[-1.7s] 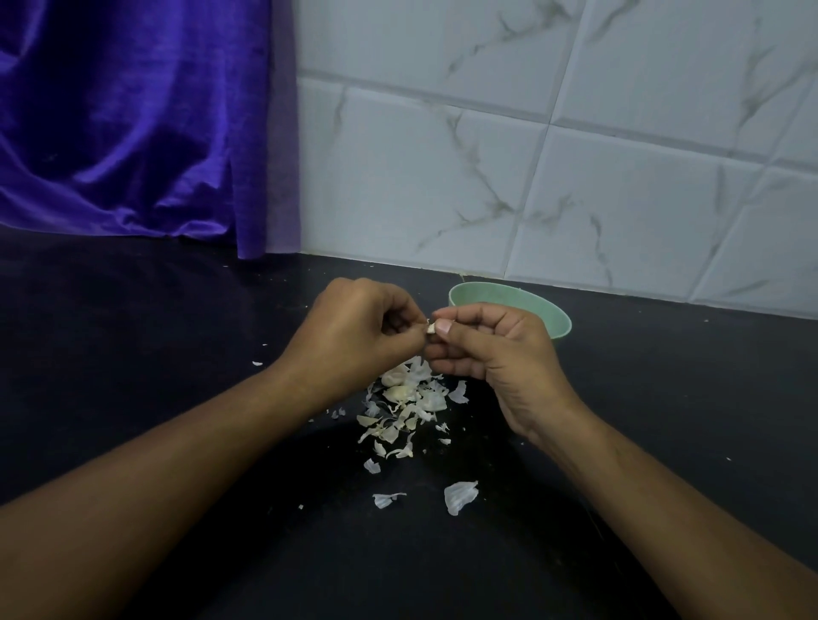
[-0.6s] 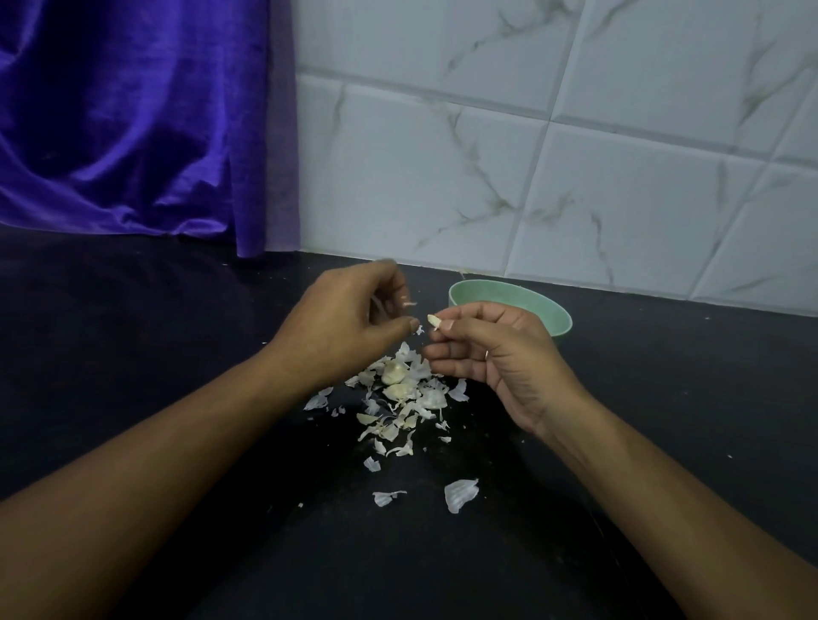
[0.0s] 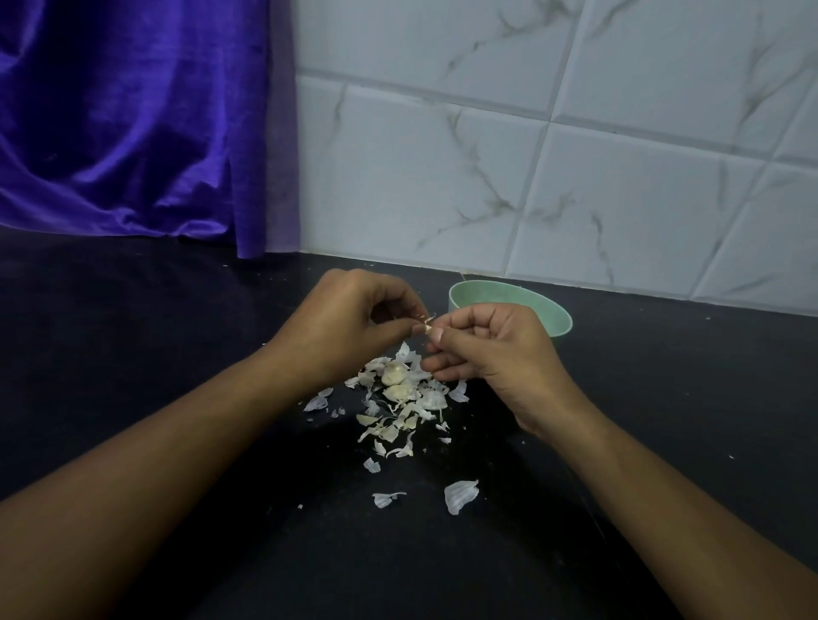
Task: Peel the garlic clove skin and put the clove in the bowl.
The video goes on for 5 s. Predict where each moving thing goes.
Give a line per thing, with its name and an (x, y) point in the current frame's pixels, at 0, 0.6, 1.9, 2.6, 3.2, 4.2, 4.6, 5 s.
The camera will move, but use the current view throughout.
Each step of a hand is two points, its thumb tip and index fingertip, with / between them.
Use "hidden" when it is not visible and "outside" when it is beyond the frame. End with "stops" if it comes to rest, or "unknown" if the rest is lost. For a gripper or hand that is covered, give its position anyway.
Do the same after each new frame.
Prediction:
small garlic clove: (428, 327) (427, 330) (431, 324) (422, 305) (425, 326) (431, 327) (435, 314) (437, 314)
left hand: (420, 325)/(423, 321) (417, 330)/(423, 322) (431, 334)/(437, 321) (422, 324)/(418, 309) (427, 341)/(418, 334) (429, 342)/(422, 337) (430, 331)/(426, 326) (427, 329)/(428, 323)
right hand: (435, 338)/(433, 338) (433, 336)/(429, 347) (441, 334)/(430, 342) (434, 331)/(441, 338) (435, 332)/(432, 333) (438, 334)/(436, 335) (443, 322)/(439, 322) (443, 321)/(439, 321)

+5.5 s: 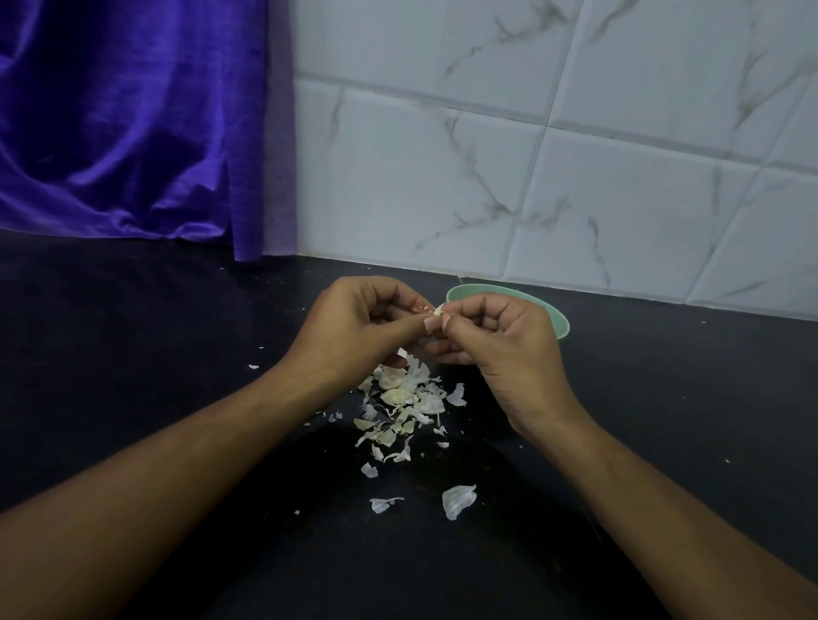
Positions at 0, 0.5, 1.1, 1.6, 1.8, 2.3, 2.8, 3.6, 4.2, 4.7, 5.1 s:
small garlic clove: (437, 312) (437, 312) (424, 307) (428, 315) (429, 317) (431, 324) (424, 329) (428, 322) (435, 313) (430, 315) (432, 321)
left hand: (434, 322)/(428, 318) (429, 312)/(427, 322) (424, 313)/(424, 309) (426, 320)/(424, 314) (426, 323)/(420, 319) (427, 326)/(422, 327) (420, 330)/(418, 328) (427, 326)/(422, 324) (420, 303)/(423, 319) (425, 318)/(427, 318) (422, 311)/(418, 328)
right hand: (445, 321)/(439, 319) (439, 315)/(439, 322) (459, 317)/(442, 322) (430, 329)/(437, 322) (434, 324)/(427, 322) (440, 330)/(433, 335) (458, 303)/(453, 333) (436, 331)/(436, 318) (437, 324)/(434, 306) (438, 324)/(436, 313) (444, 319)/(436, 314)

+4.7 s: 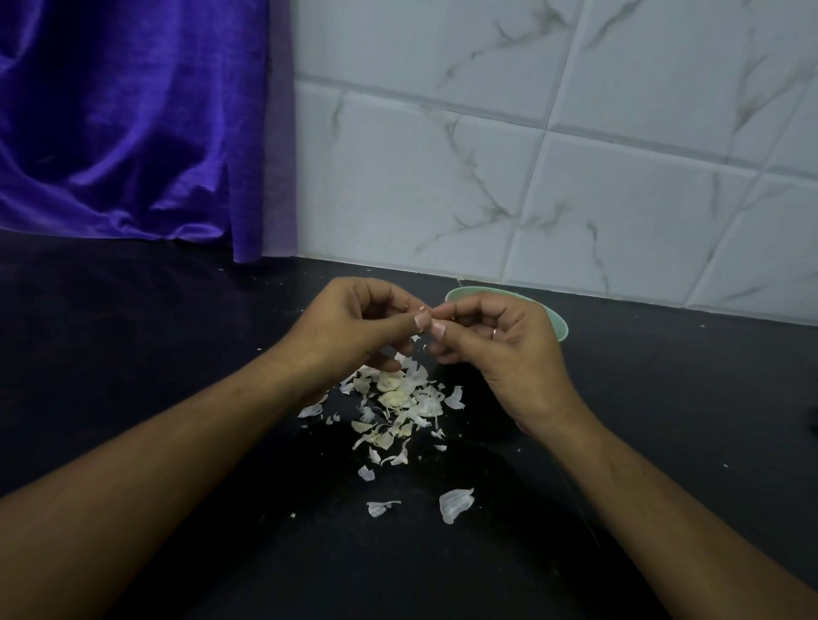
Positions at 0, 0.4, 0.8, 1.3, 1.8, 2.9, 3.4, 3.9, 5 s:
small garlic clove: (428, 317) (430, 323) (447, 307) hidden hidden hidden hidden hidden hidden
left hand: (423, 321)/(425, 321) (420, 314)/(417, 330) (420, 305)/(414, 332) (425, 333)/(420, 336) (415, 311)/(374, 339) (424, 342)/(408, 350) (413, 349)/(409, 350) (416, 343)/(401, 350) (416, 346)/(414, 333)
right hand: (437, 327)/(435, 315) (442, 322)/(434, 316) (459, 310)/(447, 300) (510, 279)/(512, 279) (453, 304)/(444, 318) (418, 352)/(419, 340) (424, 346)/(416, 342) (414, 352)/(415, 345) (417, 358)/(411, 357)

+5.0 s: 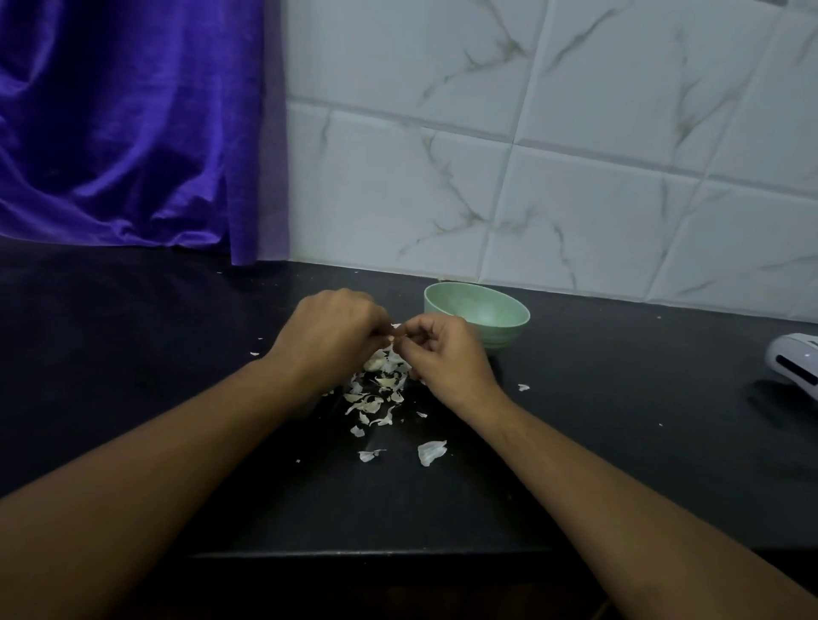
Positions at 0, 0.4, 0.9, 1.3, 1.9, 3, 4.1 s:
small garlic clove: (392, 332) (403, 334) (414, 329) (417, 326) (402, 285) (404, 310) (407, 312)
left hand: (398, 329)/(396, 320) (405, 333)/(400, 329) (412, 328)/(409, 328) (413, 323)/(413, 321) (398, 295)/(402, 287) (400, 315)/(397, 309) (398, 310)/(398, 324)
right hand: (399, 341)/(394, 340) (411, 339)/(406, 342) (417, 332)/(411, 338) (414, 331)/(415, 332) (395, 329)/(396, 331) (406, 328)/(407, 311) (400, 326)/(406, 304)

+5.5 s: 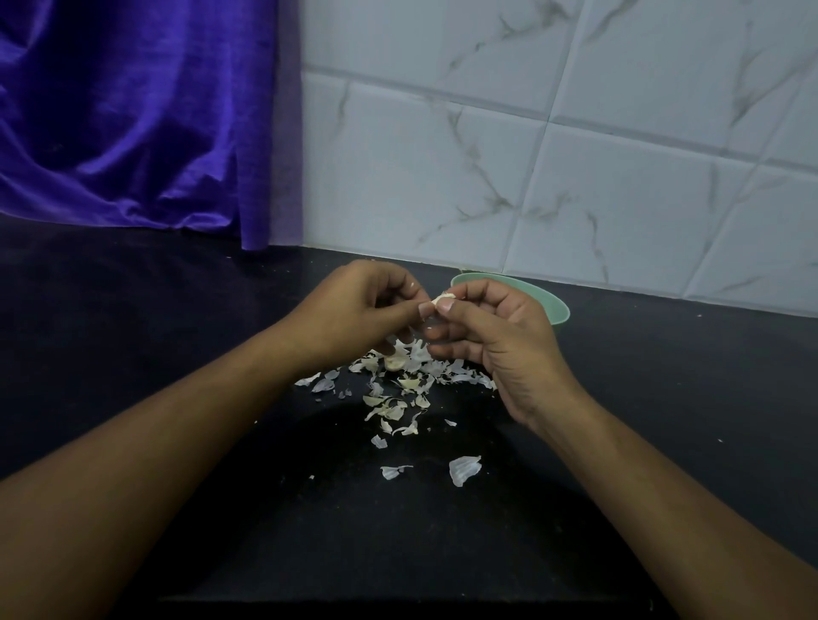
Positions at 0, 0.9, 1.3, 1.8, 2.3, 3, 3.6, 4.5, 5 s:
small garlic clove: (444, 299) (433, 322) (432, 314) (438, 310) (432, 310) (427, 311) (433, 312) (434, 303) (435, 302)
left hand: (428, 306)/(424, 316) (420, 308)/(419, 313) (406, 288)/(388, 319) (410, 318)/(419, 316) (426, 310)/(420, 308) (414, 313)/(422, 307) (428, 309)/(420, 304) (430, 307)/(431, 297) (431, 312)/(428, 302)
right hand: (443, 306)/(446, 301) (436, 324)/(431, 328) (434, 320)/(431, 313) (436, 329)/(447, 308) (431, 324)/(437, 312) (430, 330)/(439, 318) (432, 327)/(440, 313) (443, 307)/(440, 307) (441, 311)/(439, 307)

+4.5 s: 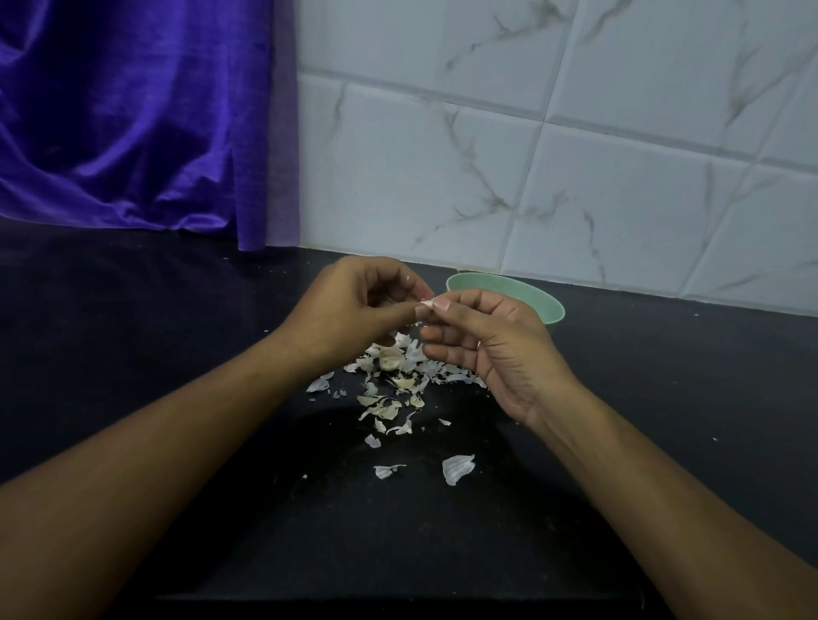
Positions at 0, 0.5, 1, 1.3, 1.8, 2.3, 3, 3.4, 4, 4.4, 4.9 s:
left hand: (424, 307)/(425, 297) (425, 312)/(422, 302) (419, 304)/(420, 310) (417, 308)/(419, 311) (418, 308)/(418, 316) (392, 313)/(412, 317) (429, 301)/(414, 309) (421, 303)/(422, 307) (402, 306)/(407, 300) (435, 303)/(421, 318) (422, 305)/(423, 314)
right hand: (437, 306)/(434, 306) (435, 311)/(433, 306) (433, 316)/(434, 313) (432, 318)/(430, 315) (431, 317)/(429, 317) (445, 309)/(440, 293) (425, 325)/(423, 298) (429, 320)/(426, 299) stops

